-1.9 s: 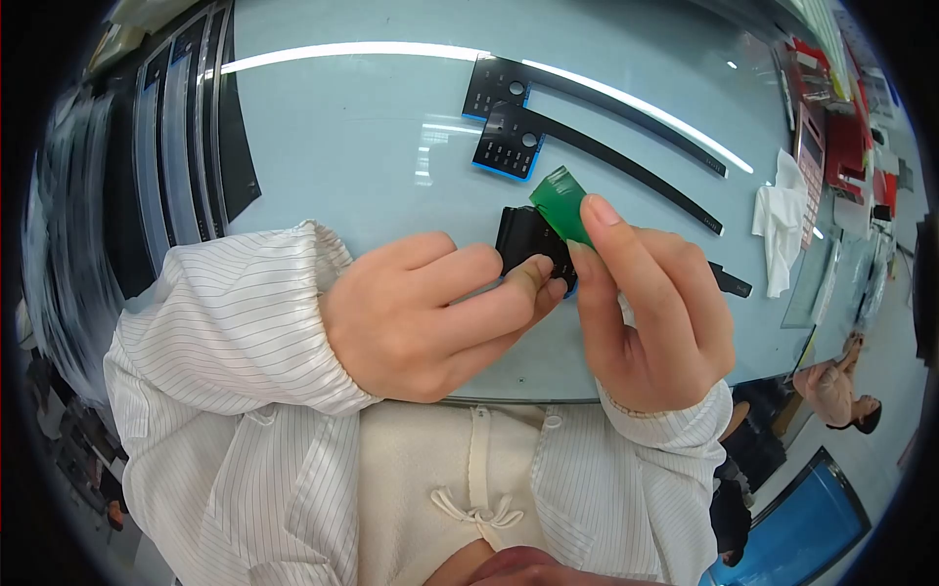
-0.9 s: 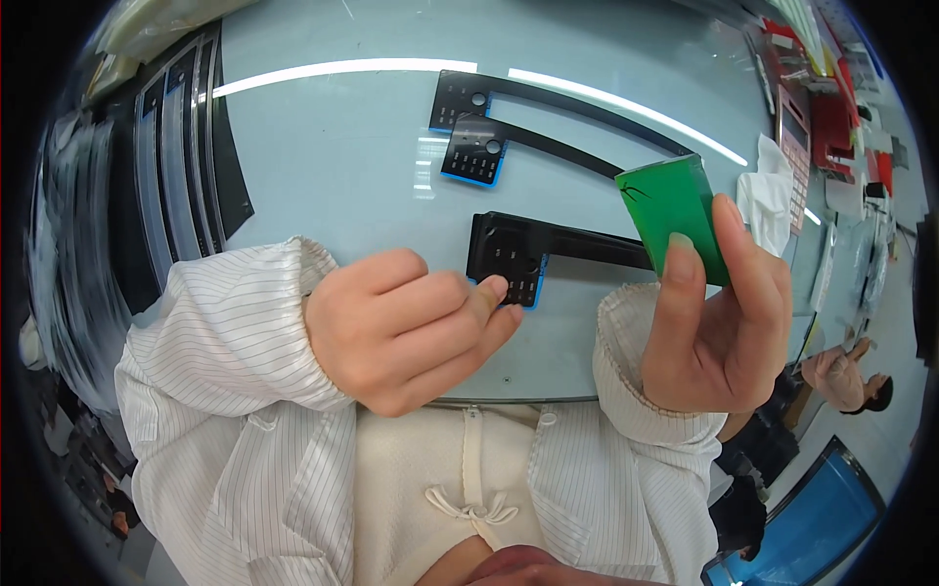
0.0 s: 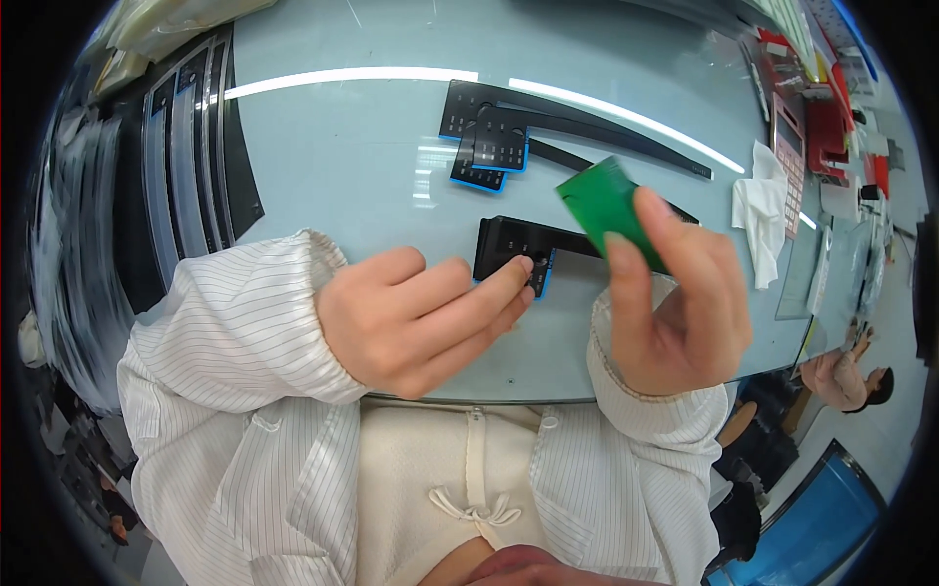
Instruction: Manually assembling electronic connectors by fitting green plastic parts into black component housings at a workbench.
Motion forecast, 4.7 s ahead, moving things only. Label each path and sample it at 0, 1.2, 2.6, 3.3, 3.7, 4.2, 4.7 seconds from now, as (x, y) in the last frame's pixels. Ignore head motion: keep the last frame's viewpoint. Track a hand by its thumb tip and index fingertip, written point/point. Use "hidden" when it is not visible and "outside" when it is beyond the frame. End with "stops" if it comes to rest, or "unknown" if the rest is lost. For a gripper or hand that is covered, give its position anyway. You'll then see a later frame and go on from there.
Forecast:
green plastic scraper card: (606, 209) (536, 231) (601, 220) (539, 231) (537, 212) (558, 222) (656, 219)
black L-shaped keypad panel: hidden hidden (530, 236) (530, 236) (530, 236) (530, 236) (547, 203)
left hand: (478, 300)/(509, 281) (480, 295)/(491, 283) (481, 284)/(502, 270) (479, 287)/(497, 275) (486, 287)/(500, 274) (489, 286)/(500, 272) (458, 273)/(513, 241)
right hand: (621, 233)/(658, 195) (568, 257)/(555, 227) (614, 242)/(642, 207) (574, 264)/(562, 228) (567, 245)/(567, 203) (581, 247)/(588, 212) (649, 242)/(695, 206)

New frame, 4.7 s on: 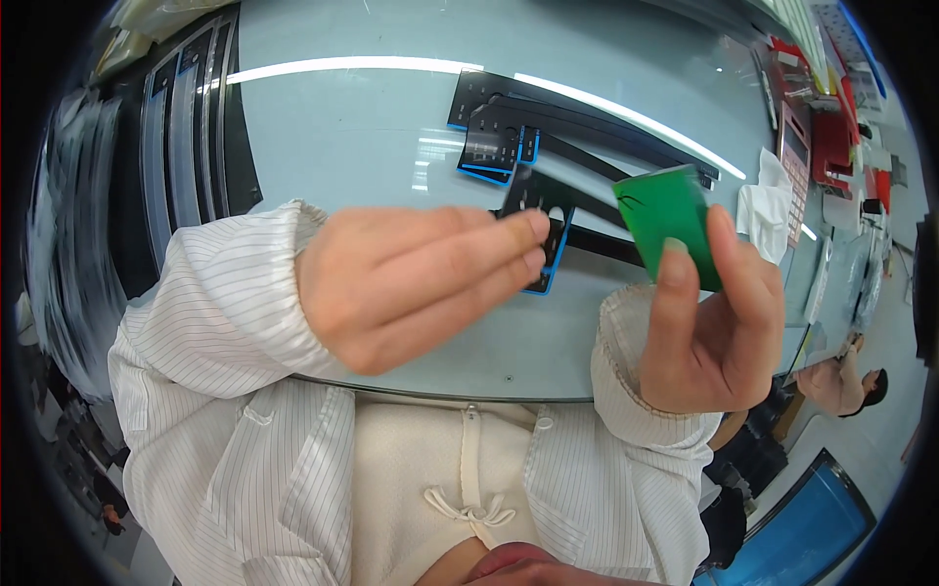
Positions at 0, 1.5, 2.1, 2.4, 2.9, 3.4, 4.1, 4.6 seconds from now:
green plastic scraper card: (665, 220) (564, 211) (560, 210) (555, 223) (639, 229) (652, 232) (671, 243) (565, 201)
black L-shaped keypad panel: (556, 198) (517, 119) (517, 119) (517, 119) (517, 119) (517, 119) hidden hidden
black L-shaped keypad panel: (572, 240) (572, 240) (572, 240) (572, 240) (572, 240) (545, 230) (511, 114) (513, 110)
left hand: (462, 265)/(520, 235) (494, 269)/(514, 254) (495, 271)/(506, 258) (492, 271)/(508, 258) (495, 279)/(509, 262) (487, 285)/(498, 273) (462, 165)/(480, 131) (487, 270)/(499, 243)
right hand: (656, 242)/(705, 209) (581, 239)/(582, 206) (582, 235)/(583, 204) (585, 253)/(581, 221) (643, 246)/(681, 214) (651, 251)/(694, 226) (662, 265)/(718, 251) (587, 224)/(595, 181)

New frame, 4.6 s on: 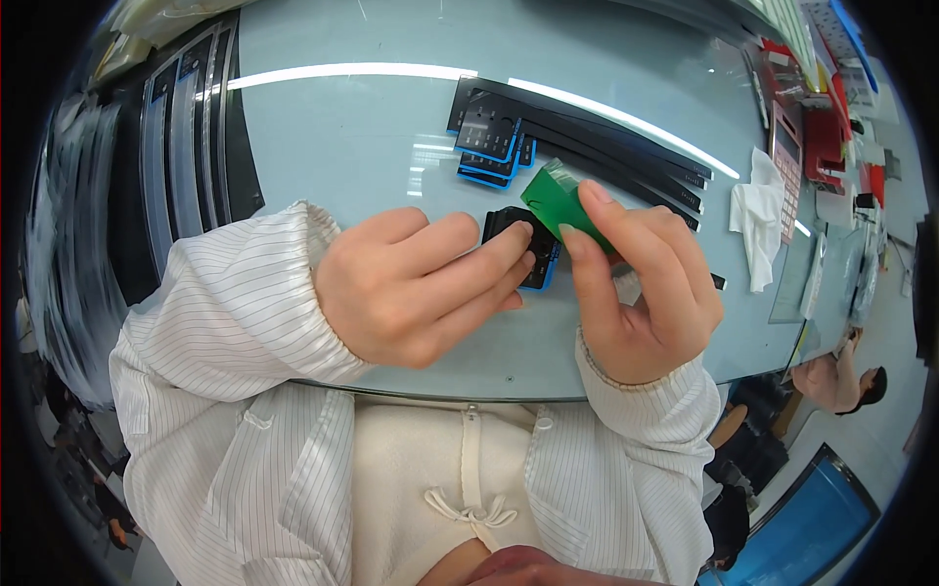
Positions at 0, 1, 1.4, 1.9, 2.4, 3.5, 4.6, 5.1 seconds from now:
green plastic scraper card: (559, 204) (549, 211) (597, 227) (674, 254) (595, 202) (543, 207) (622, 216) (664, 233)
black L-shaped keypad panel: (533, 226) (533, 226) (533, 226) (516, 119) (491, 117) (491, 117) (491, 117) hidden
black L-shaped keypad panel: hidden hidden hidden (544, 228) (544, 228) (544, 228) (544, 228) (504, 104)
left hand: (484, 274)/(495, 247) (490, 261)/(495, 250) (485, 266)/(519, 248) (464, 170)/(492, 140) (478, 279)/(507, 257) (484, 274)/(502, 261) (486, 280)/(509, 263) (461, 169)/(487, 137)
right hand: (581, 226)/(588, 183) (577, 235)/(575, 200) (606, 245)/(619, 207) (658, 274)/(720, 256) (608, 223)/(631, 186) (573, 229)/(569, 193) (631, 232)/(660, 199) (657, 249)/(712, 230)

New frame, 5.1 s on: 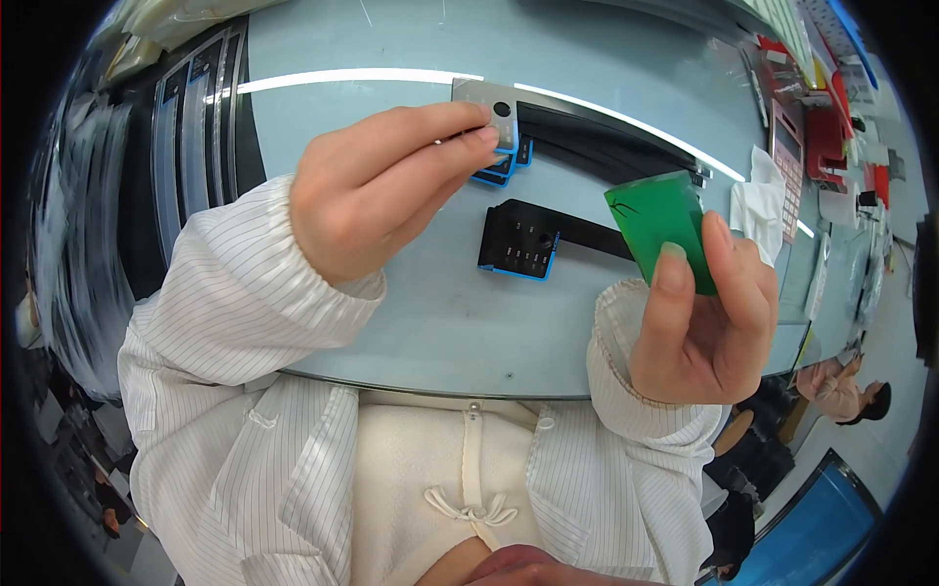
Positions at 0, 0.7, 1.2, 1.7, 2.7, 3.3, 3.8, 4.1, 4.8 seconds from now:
green plastic scraper card: (659, 227) (549, 198) (548, 210) (550, 210) (632, 207) (671, 237) (643, 211) (551, 193) (541, 204)
black L-shaped keypad panel: (538, 226) (538, 226) (538, 226) (538, 226) (538, 226) (509, 120) (485, 116) stops
left hand: (463, 168)/(487, 137) (480, 266)/(515, 250) (491, 266)/(513, 253) (489, 268)/(513, 253) (491, 264)/(510, 251) (453, 171)/(487, 147) (489, 263)/(512, 241) (488, 261)/(503, 248) (483, 265)/(500, 252)
right hand: (653, 245)/(705, 222) (574, 220)/(575, 182) (576, 233)/(570, 195) (576, 232)/(568, 197) (639, 227)/(667, 193) (661, 257)/(714, 243) (645, 231)/(687, 202) (577, 219)/(584, 182) (568, 229)/(563, 196)

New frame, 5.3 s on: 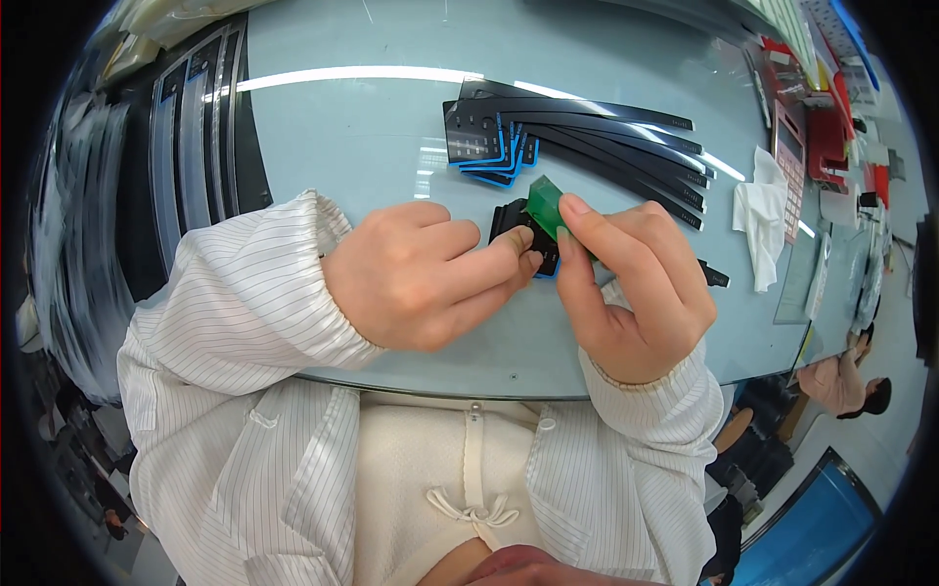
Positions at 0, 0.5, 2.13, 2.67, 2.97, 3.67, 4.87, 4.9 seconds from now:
green plastic scraper card: (546, 207) (623, 210) (540, 189) (546, 197) (557, 216) (667, 227) (545, 203) (544, 200)
black L-shaped keypad panel: hidden hidden (520, 219) (520, 219) (520, 219) (512, 112) (489, 131) (489, 131)
left hand: (488, 266)/(499, 253) (495, 267)/(501, 253) (491, 268)/(506, 255) (489, 269)/(503, 256) (484, 268)/(512, 251) (464, 176)/(491, 148) (488, 266)/(513, 253) (489, 266)/(513, 253)
right hand: (575, 233)/(571, 199) (636, 228)/(656, 201) (565, 213)/(564, 176) (576, 224)/(571, 188) (582, 235)/(579, 201) (663, 245)/(713, 223) (574, 220)/(568, 187) (573, 219)/(568, 186)

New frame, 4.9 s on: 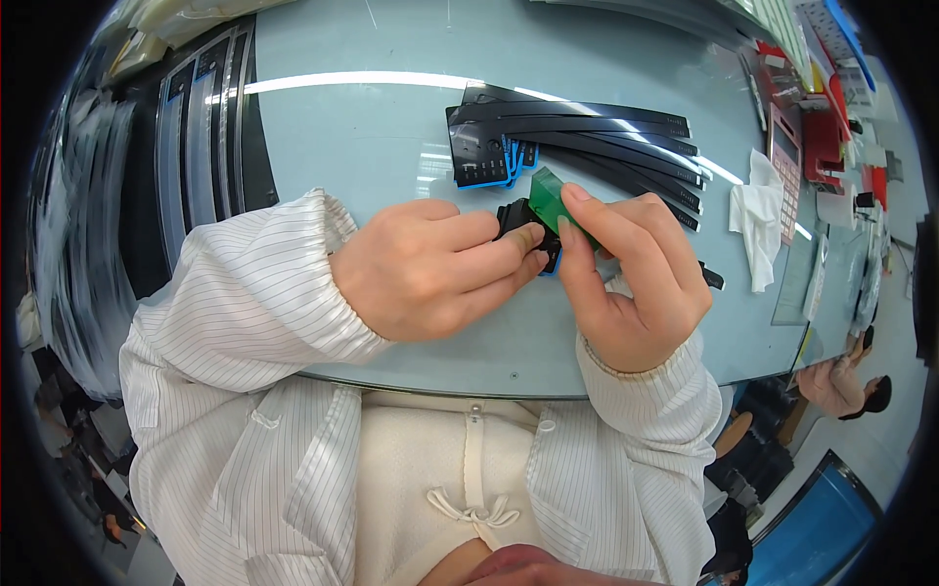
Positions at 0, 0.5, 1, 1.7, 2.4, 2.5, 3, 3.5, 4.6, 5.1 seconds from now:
green plastic scraper card: (547, 199) (557, 209) (704, 169) (825, 197) (799, 192) (793, 187) (601, 168) (550, 190) (542, 191) (548, 200)
black L-shaped keypad panel: (521, 214) (521, 214) (521, 214) (556, 222) (502, 113) (492, 122) stops
left hand: (493, 265)/(517, 253) (492, 266)/(519, 253) (488, 256)/(518, 245) (475, 249)/(520, 243) (455, 139)/(477, 124) (446, 152)/(468, 137) (484, 255)/(516, 235) (488, 263)/(517, 245) stops
right hand: (576, 219)/(572, 185) (582, 225)/(582, 191) (712, 182)/(740, 154) (836, 222)/(851, 214) (808, 206)/(833, 199) (803, 203)/(827, 193) (620, 192)/(640, 156) (577, 209)/(577, 168) (570, 214)/(565, 179) (575, 221)/(568, 189)

